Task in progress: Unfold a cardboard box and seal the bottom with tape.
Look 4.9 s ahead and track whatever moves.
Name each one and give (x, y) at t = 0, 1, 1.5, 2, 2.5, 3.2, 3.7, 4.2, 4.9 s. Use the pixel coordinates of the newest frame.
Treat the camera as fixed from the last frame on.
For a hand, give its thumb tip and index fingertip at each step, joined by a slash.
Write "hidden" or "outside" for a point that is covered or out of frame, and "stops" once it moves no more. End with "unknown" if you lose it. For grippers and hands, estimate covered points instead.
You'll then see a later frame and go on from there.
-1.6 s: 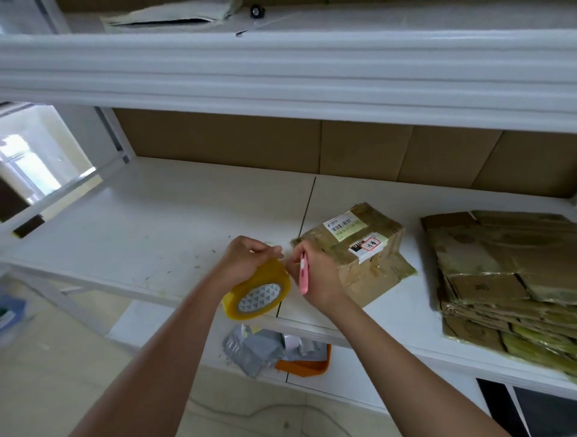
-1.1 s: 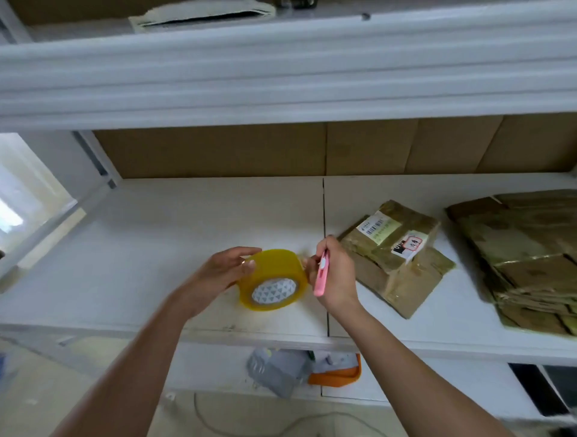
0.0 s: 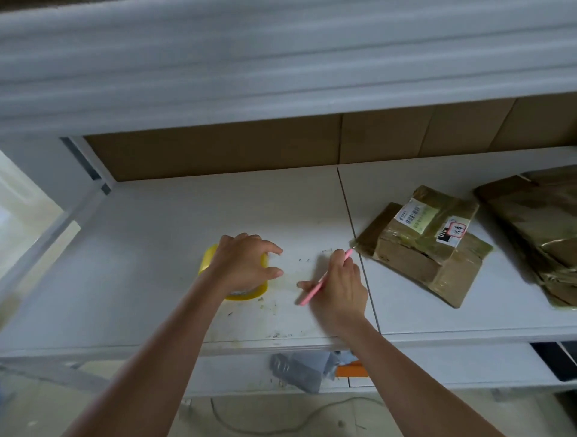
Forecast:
pink utility knife: (325, 278) (325, 316) stops
small cardboard box with labels: (427, 241) (429, 239) (421, 250) (422, 250) (420, 250) (399, 247) (373, 244) stops
left hand: (283, 265)/(281, 246) (416, 273)/(426, 253) (420, 287)/(427, 278) (421, 287)/(429, 282) (422, 286)/(424, 264) (404, 291)/(412, 259) (375, 287)/(385, 254) (388, 282)/(386, 253) (301, 249)/(306, 232)
right hand: (299, 281)/(330, 258) (465, 278)/(454, 253) (466, 293)/(450, 275) (441, 288)/(455, 281) (440, 284)/(452, 278) (421, 287)/(431, 257) (396, 282)/(400, 255) (392, 273)/(399, 253) (401, 250)/(398, 223)

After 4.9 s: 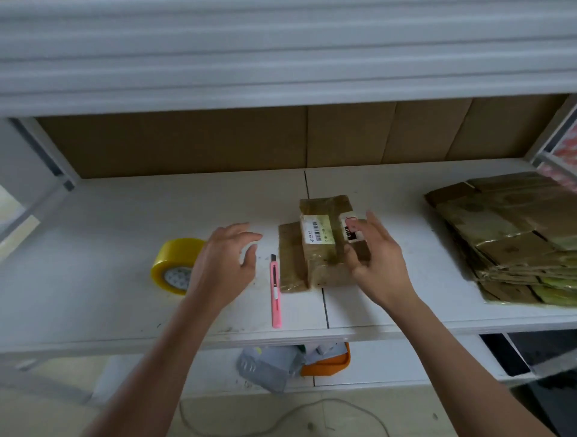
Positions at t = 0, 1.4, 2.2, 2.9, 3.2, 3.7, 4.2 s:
yellow packing tape roll: (179, 266) (179, 270) (256, 286) (278, 279) (262, 275) (257, 271) (259, 271)
left hand: (252, 245)/(258, 229) (179, 273)/(170, 234) (290, 261)/(280, 242) (302, 249)/(296, 249) (307, 254)/(298, 252) (306, 256)/(300, 253) (307, 256)/(300, 256)
right hand: (345, 247)/(343, 221) (237, 247)/(235, 221) (364, 236)/(375, 241) (379, 248)/(386, 254) (374, 259)/(381, 264) (370, 260)/(374, 265) (385, 265)/(379, 262)

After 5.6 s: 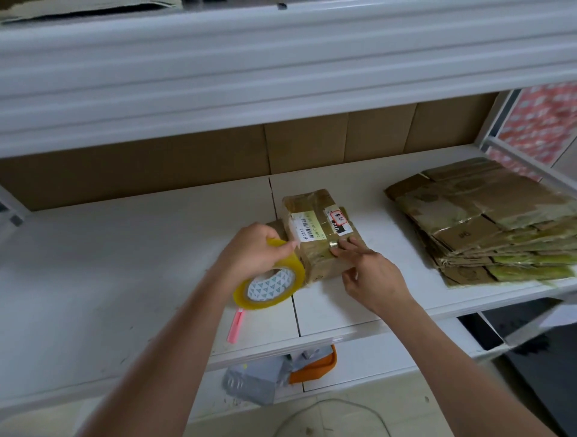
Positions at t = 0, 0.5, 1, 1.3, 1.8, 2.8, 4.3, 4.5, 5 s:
yellow packing tape roll: (270, 278) (264, 288) (245, 291) (246, 285) (257, 280) (250, 292) (247, 302) (248, 302) (242, 303)
pink utility knife: (235, 325) (235, 325) (235, 325) (235, 325) (191, 296) (321, 261) (340, 312) (317, 262) (310, 260)
small cardboard box with labels: (320, 234) (313, 237) (310, 239) (310, 238) (306, 237) (309, 235) (307, 239) stops
left hand: (297, 239)/(280, 252) (266, 252)/(249, 282) (255, 255)/(246, 277) (228, 249)/(229, 271) (186, 306)/(181, 311) (271, 253)/(260, 258) (276, 263)/(263, 260) (278, 264)/(265, 262) (273, 271)/(266, 268)
right hand: (348, 268)/(329, 245) (354, 272)/(328, 250) (295, 254)/(327, 251) (292, 260)/(327, 246) (313, 245)/(328, 246) (295, 262)/(310, 251) (323, 293)/(315, 293) (298, 253)/(299, 246) (283, 266)/(300, 246)

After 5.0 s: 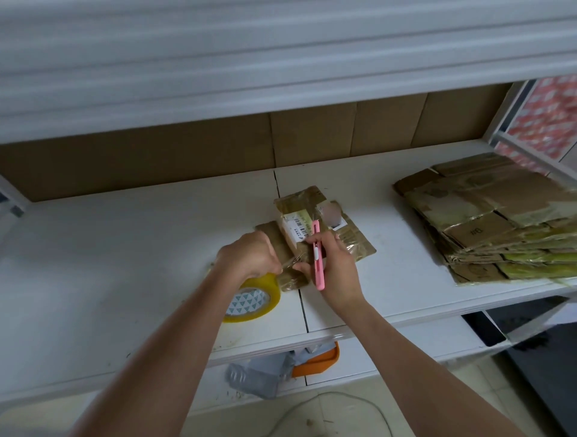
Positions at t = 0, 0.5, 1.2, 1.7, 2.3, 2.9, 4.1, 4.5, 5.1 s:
yellow packing tape roll: (248, 297) (241, 294) (233, 294) (220, 304) (210, 304) (163, 304) (144, 298) (141, 298) (147, 299)
pink utility knife: (318, 255) (328, 260) (325, 275) (261, 264) (234, 259) (240, 256) (207, 248) (206, 279) (198, 286)
left hand: (281, 266)/(273, 263) (276, 265)/(268, 264) (263, 256)/(263, 261) (236, 257)/(242, 262) (204, 258)/(218, 258) (176, 307)/(168, 284) (123, 325)/(123, 291) (115, 325)/(119, 291) (127, 320)/(121, 291)
right hand: (292, 261)/(308, 241) (315, 245)/(303, 245) (310, 272)/(303, 287) (243, 263)/(250, 263) (216, 261)/(224, 263) (244, 247)/(234, 259) (189, 259)/(199, 249) (200, 283)/(195, 278) (181, 306)/(190, 287)

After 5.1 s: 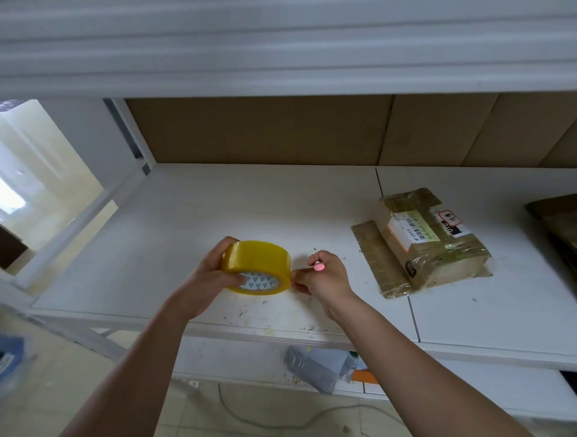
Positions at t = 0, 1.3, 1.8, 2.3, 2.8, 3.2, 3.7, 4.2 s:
yellow packing tape roll: (257, 268) (297, 267) (290, 270) stops
pink utility knife: (318, 267) (335, 252) stops
left hand: (245, 283)/(247, 255) (286, 261)/(285, 247) (285, 275)/(285, 253) (291, 282)/(283, 253) (296, 279)/(282, 251) (294, 290)/(279, 251) (292, 287)/(276, 254) (289, 282)/(279, 254)
right hand: (294, 282)/(307, 266) (306, 277)/(298, 262) (296, 286)/(284, 266) (295, 286)/(284, 266) (299, 284)/(286, 267) stops

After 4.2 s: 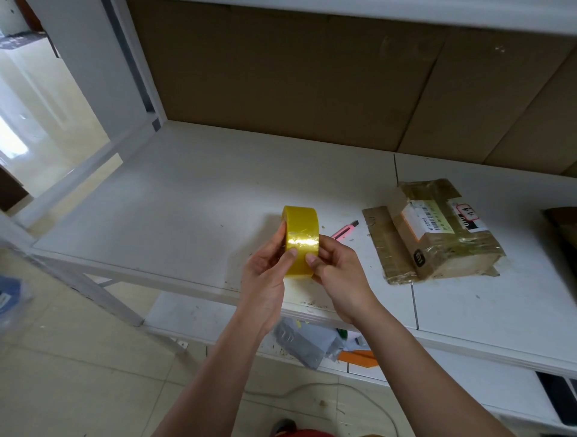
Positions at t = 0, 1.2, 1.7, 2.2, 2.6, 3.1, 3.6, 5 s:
yellow packing tape roll: (300, 241) (306, 239) (308, 252) (308, 253) (308, 256) (307, 264) (303, 262) (301, 262)
left hand: (297, 254)/(288, 225) (302, 244)/(298, 220) (317, 260)/(305, 219) (324, 268)/(312, 225) (322, 274)/(314, 228) (305, 289)/(310, 244) (297, 284)/(298, 238) (303, 286)/(302, 259)
right hand: (306, 257)/(297, 238) (308, 254)/(301, 239) (323, 239)/(321, 233) (341, 240)/(339, 242) (329, 238)/(334, 241) (347, 229)/(349, 236) (329, 251)/(330, 247) (337, 227)/(326, 232)

